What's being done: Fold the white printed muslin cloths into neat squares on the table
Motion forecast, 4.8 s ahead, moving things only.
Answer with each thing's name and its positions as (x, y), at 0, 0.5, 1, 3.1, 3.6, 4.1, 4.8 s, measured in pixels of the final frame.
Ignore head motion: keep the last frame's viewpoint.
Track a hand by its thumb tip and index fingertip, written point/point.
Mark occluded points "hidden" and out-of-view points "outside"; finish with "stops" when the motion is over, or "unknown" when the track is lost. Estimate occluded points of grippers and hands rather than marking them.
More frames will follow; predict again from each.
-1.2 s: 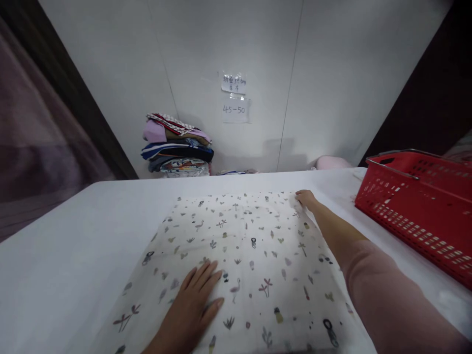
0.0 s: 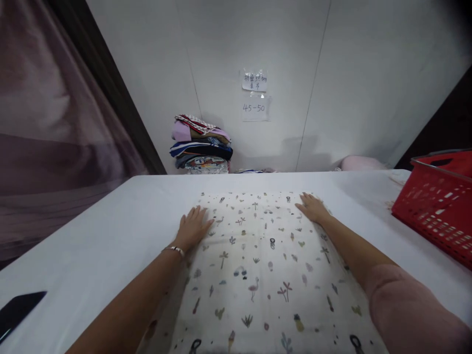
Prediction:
white printed muslin cloth: (258, 258) (257, 258) (256, 257) (247, 254) (248, 253) (257, 259) (263, 257)
left hand: (212, 221)/(206, 210) (218, 205)/(213, 199) (213, 213)/(209, 204) unknown
right hand: (296, 205)/(298, 197) (300, 203)/(303, 197) (307, 215)/(308, 205) (343, 241)/(338, 234) (347, 239)/(343, 239) (346, 242)/(346, 246) (323, 256)/(320, 233)

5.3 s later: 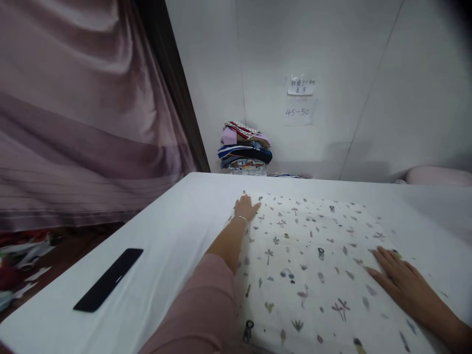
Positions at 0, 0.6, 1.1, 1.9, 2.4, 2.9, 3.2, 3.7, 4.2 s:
white printed muslin cloth: (310, 262) (298, 257) (295, 255) (299, 259) (303, 262) (319, 272) (331, 297) (321, 281) (315, 277)
left hand: (260, 202)/(251, 198) (260, 199)/(250, 193) (268, 200)/(261, 192) (255, 211)/(252, 200) (238, 238)/(232, 223) (209, 290)/(206, 274) (210, 308)/(213, 292) (254, 334)/(258, 326) (267, 339)/(272, 340)

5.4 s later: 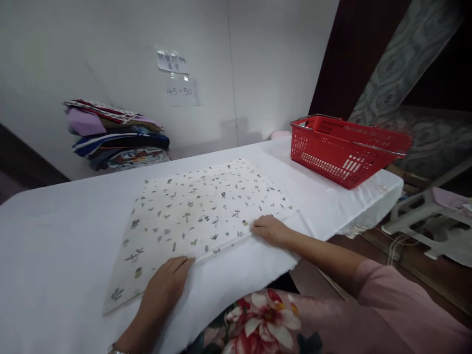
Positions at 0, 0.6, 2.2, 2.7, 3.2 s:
white printed muslin cloth: (199, 214) (202, 212) (221, 213) (223, 210) (219, 208)
left hand: (186, 269)/(195, 262) (181, 269)/(188, 261) (157, 289)/(165, 283) (125, 310)/(138, 299) (139, 300)/(151, 290)
right hand: (256, 234)/(251, 233) (298, 209)/(291, 208) unknown

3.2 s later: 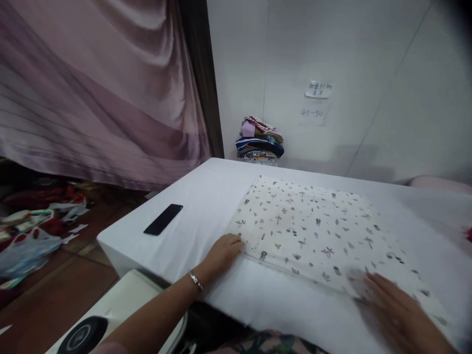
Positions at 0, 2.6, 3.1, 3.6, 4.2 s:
white printed muslin cloth: (317, 228) (322, 223) (354, 246) (350, 248) (349, 243)

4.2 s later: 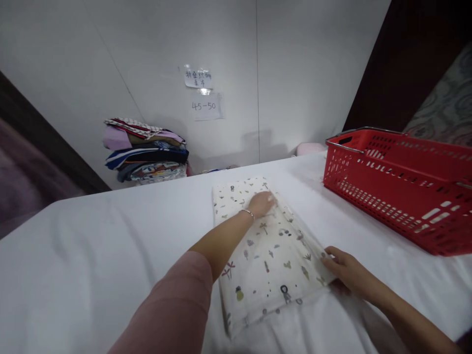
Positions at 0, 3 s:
white printed muslin cloth: (262, 246) (174, 271)
left hand: (275, 201)/(273, 198) outside
right hand: (319, 256)/(319, 263) (261, 214)/(262, 215)

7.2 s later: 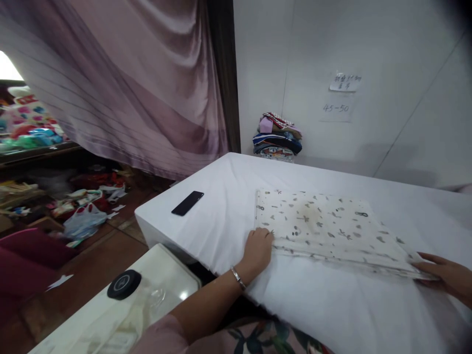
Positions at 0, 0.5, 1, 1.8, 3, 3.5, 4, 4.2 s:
white printed muslin cloth: (323, 226) (323, 224) (313, 234) (307, 227) (312, 203) stops
left hand: (268, 242)/(274, 241) (268, 246)/(275, 243) (243, 216)/(248, 212) unknown
right hand: (410, 259)/(408, 244) (406, 255)/(408, 247) (409, 282)/(417, 266) (362, 204)/(364, 204) (323, 227)/(317, 223) (325, 223)/(318, 221) (321, 232)/(316, 226) (324, 234)/(317, 224)

